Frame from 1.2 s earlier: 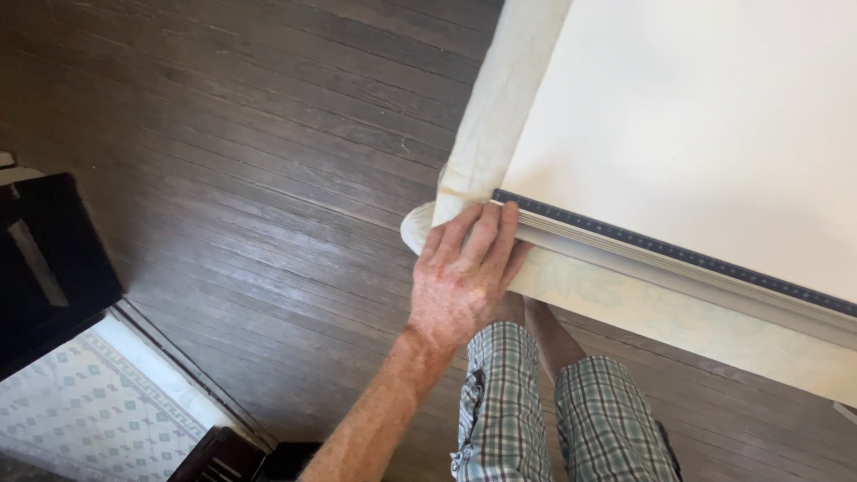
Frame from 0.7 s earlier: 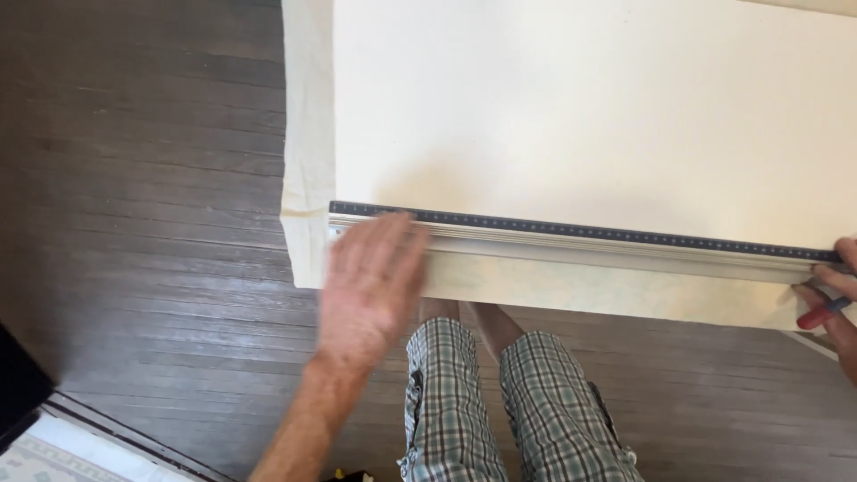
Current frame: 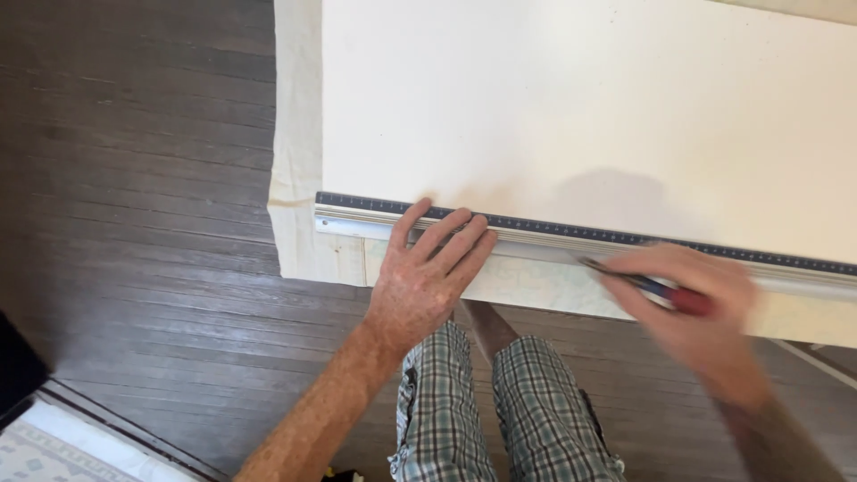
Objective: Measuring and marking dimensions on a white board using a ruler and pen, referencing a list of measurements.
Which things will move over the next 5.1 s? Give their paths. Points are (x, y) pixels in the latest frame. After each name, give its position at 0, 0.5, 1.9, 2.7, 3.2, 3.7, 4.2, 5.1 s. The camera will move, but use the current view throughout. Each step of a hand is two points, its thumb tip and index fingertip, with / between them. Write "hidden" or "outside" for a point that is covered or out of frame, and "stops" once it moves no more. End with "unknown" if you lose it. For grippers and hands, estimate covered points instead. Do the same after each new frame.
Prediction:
long aluminium ruler with black scale: (578, 245) (551, 229) (554, 230) (523, 266) (524, 259) (497, 266) (525, 253) (516, 255)
red and blue pen: (653, 287) (563, 227) (580, 222) (698, 314) (696, 321) (694, 318) (691, 316) (677, 313)
left hand: (476, 243)/(492, 233) (479, 239)/(490, 229) (484, 238)/(495, 229) (457, 275)/(466, 264) (460, 272)/(468, 261) (461, 268)/(470, 251) (459, 262)/(479, 243) (455, 267)/(477, 244)
right hand: (616, 274)/(615, 264) (523, 214)/(524, 213) (538, 214)/(536, 209) (659, 310)/(668, 302) (654, 314)/(673, 266) unknown

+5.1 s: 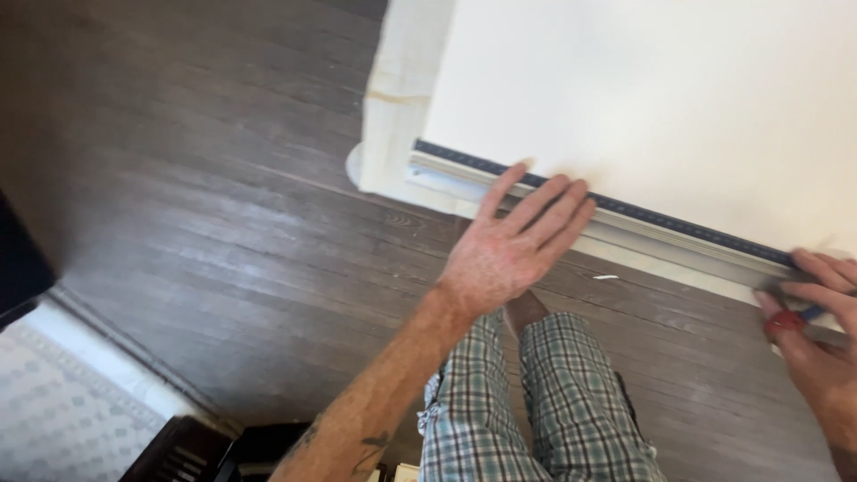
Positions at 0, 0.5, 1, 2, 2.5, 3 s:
long aluminium ruler with black scale: (623, 225) (629, 225) (642, 229) (692, 239) stops
red and blue pen: (799, 317) (811, 323) (823, 329) (679, 233) stops
left hand: (552, 227)/(597, 202) (571, 239)/(607, 207) (560, 229)/(602, 208) (575, 235)/(598, 210) stops

